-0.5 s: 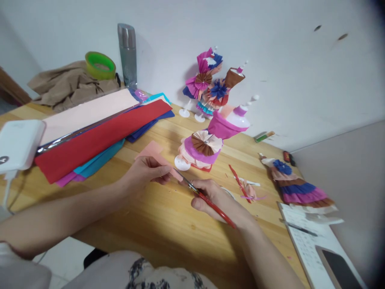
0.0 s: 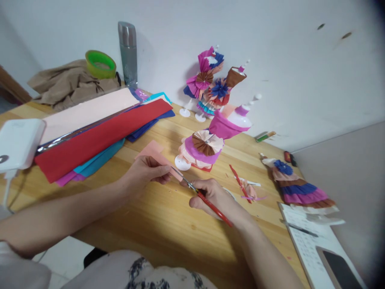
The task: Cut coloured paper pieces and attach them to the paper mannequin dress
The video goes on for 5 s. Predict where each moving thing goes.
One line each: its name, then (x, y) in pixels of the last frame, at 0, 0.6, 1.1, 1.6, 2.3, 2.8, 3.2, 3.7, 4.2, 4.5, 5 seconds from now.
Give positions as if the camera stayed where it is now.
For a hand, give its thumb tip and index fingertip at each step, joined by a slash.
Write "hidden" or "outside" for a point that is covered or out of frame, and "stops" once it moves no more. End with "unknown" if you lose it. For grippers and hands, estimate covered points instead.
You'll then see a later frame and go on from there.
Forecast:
scissors with red and yellow handles: (198, 193) (196, 194) (196, 193) (196, 194) (204, 189) (179, 193) (185, 189) (195, 188) (191, 188) stops
small peach paper piece: (166, 165) (167, 165) (165, 164) (166, 163) (169, 161) (165, 158) (158, 152) (155, 149) (161, 158) (162, 159) (164, 160)
left hand: (176, 168)/(173, 173) (175, 168)/(173, 172) (176, 171)/(175, 175) (176, 171)/(175, 176) (176, 167)/(171, 171) (174, 164)/(170, 169) (169, 157)/(166, 162) (168, 155)/(164, 159) (173, 164)/(169, 170) stops
right hand: (182, 204)/(195, 206) (181, 203)/(188, 198) (182, 203)/(179, 180) (181, 204)/(184, 185) (200, 210)/(180, 178) (201, 213)/(181, 174) (199, 217)/(175, 174) (191, 200)/(183, 186) (184, 192)/(174, 184) (186, 191)/(172, 184) (189, 192)/(176, 185)

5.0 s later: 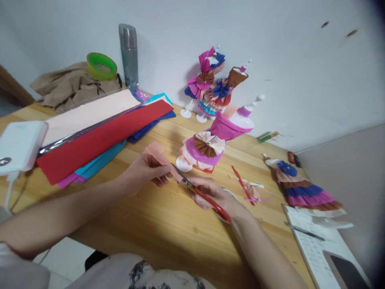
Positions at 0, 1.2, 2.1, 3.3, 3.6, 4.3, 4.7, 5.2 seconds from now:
scissors with red and yellow handles: (194, 189) (193, 191) (191, 195) (187, 203) stops
small peach paper piece: (165, 161) (166, 164) (167, 168) (158, 156) (167, 168) (176, 174) stops
left hand: (175, 168)/(172, 174) (175, 174)/(172, 179) (179, 177)/(175, 182) (172, 162)/(169, 167) (180, 175)/(179, 177) (184, 181)/(177, 188) (182, 178)/(175, 180) (178, 174)/(174, 176)
right hand: (191, 195)/(177, 186) (186, 203)/(181, 197) (185, 206)/(178, 199) (191, 212)/(182, 199) (179, 198)/(183, 189) (190, 187)/(194, 192) (191, 186)/(195, 190) (192, 187)/(191, 191)

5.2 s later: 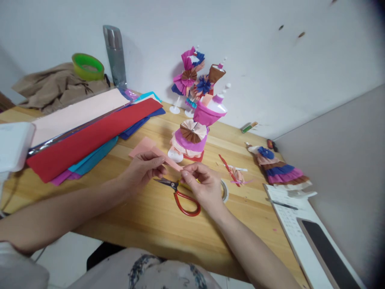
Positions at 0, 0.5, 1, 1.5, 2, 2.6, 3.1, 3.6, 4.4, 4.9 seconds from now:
scissors with red and yellow handles: (180, 189) (180, 189) (180, 189) (179, 189) (185, 202) (207, 205) (204, 198) (202, 196) (194, 190) (191, 188)
right hand: (182, 171)/(182, 175) (182, 171)/(182, 177) (183, 172)/(182, 177) (189, 199)/(179, 188) (201, 216)/(181, 192) (202, 223)/(189, 193) (195, 209)/(187, 195) (195, 206)/(188, 196) (187, 202)/(179, 189) (187, 199)/(177, 189)

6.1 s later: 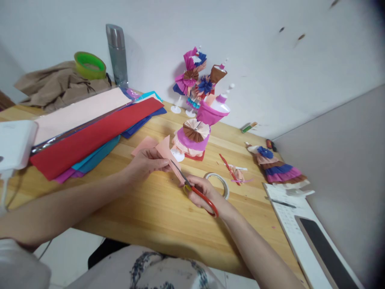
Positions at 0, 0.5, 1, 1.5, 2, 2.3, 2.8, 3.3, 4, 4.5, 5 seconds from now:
scissors with red and yellow handles: (190, 187) (190, 187) (189, 186) (191, 189) (192, 193) (194, 192) (202, 180) (213, 187) (199, 193) (198, 190) (200, 188)
small peach paper piece: (169, 157) (169, 160) (169, 160) (171, 164) (173, 166) (170, 161) (169, 163) (177, 173) stops
left hand: (171, 161)/(172, 160) (172, 162)/(172, 163) (172, 162)/(171, 162) (174, 166)/(172, 167) (176, 168)/(172, 170) (170, 160)/(167, 160) (170, 164)/(168, 164) (178, 178)/(178, 177) (179, 180)/(177, 181) (177, 174)/(173, 176) (176, 171)/(173, 174)
right hand: (187, 194)/(180, 190) (185, 195)/(180, 188) (183, 193)/(180, 190) (185, 197)/(182, 194) (189, 201)/(185, 198) (189, 199)/(185, 195) (187, 184)/(192, 176) (194, 186)/(202, 178) (187, 189)/(191, 187) (188, 188)/(190, 184) (189, 186)/(191, 180)

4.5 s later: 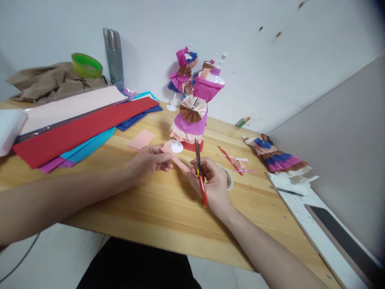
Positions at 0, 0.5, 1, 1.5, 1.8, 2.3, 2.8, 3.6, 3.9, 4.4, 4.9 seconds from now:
scissors with red and yellow handles: (200, 174) (201, 172) (197, 175) (196, 176) (193, 176) (192, 177) (191, 178) (192, 180) stops
small peach paper piece: (176, 159) (177, 158) (175, 157) (176, 159) (172, 155) (170, 150) (170, 149) (174, 155) stops
left hand: (175, 156)/(171, 160) (174, 154)/(172, 158) (173, 152)/(172, 155) (173, 150)/(172, 153) (169, 145)/(168, 149) (169, 141)/(169, 146) (170, 142)/(170, 147) (173, 148)/(175, 155) (174, 150)/(175, 157) stops
right hand: (188, 173)/(190, 169) (190, 171)/(191, 165) (185, 174)/(187, 167) (181, 184)/(186, 176) (183, 186)/(186, 183) (186, 183)/(184, 183) (185, 183)/(184, 183) (181, 182)/(189, 189) (181, 182)/(185, 190) (181, 183)/(189, 190) (183, 187)/(185, 190)

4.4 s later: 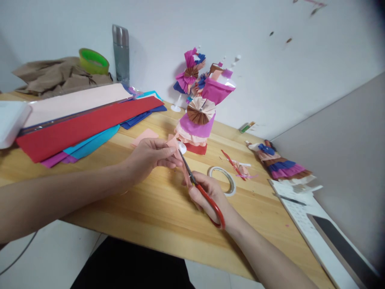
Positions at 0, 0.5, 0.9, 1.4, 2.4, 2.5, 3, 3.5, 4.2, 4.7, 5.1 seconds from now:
small peach paper piece: (179, 157) (181, 159) (182, 160) (182, 163) (182, 165) (182, 165) (181, 167) (182, 168) (181, 170) (183, 173) (184, 167)
left hand: (181, 151)/(181, 158) (181, 153)/(182, 161) (181, 154)/(182, 162) (179, 155)/(182, 163) (182, 159)/(184, 169) (182, 159)/(184, 169) (183, 159)/(183, 170) (184, 163)/(181, 174) (183, 164)/(180, 174) (184, 168)/(182, 177) (178, 157)/(176, 164)
right hand: (187, 186)/(192, 193) (189, 190)/(189, 192) (187, 188)/(189, 195) (188, 190)/(191, 194) (186, 190)/(192, 196) (185, 190)/(193, 197) (186, 193)/(188, 195) (186, 193)/(192, 198) (188, 193)/(188, 198) (188, 190)/(189, 202) (197, 180)/(194, 191)

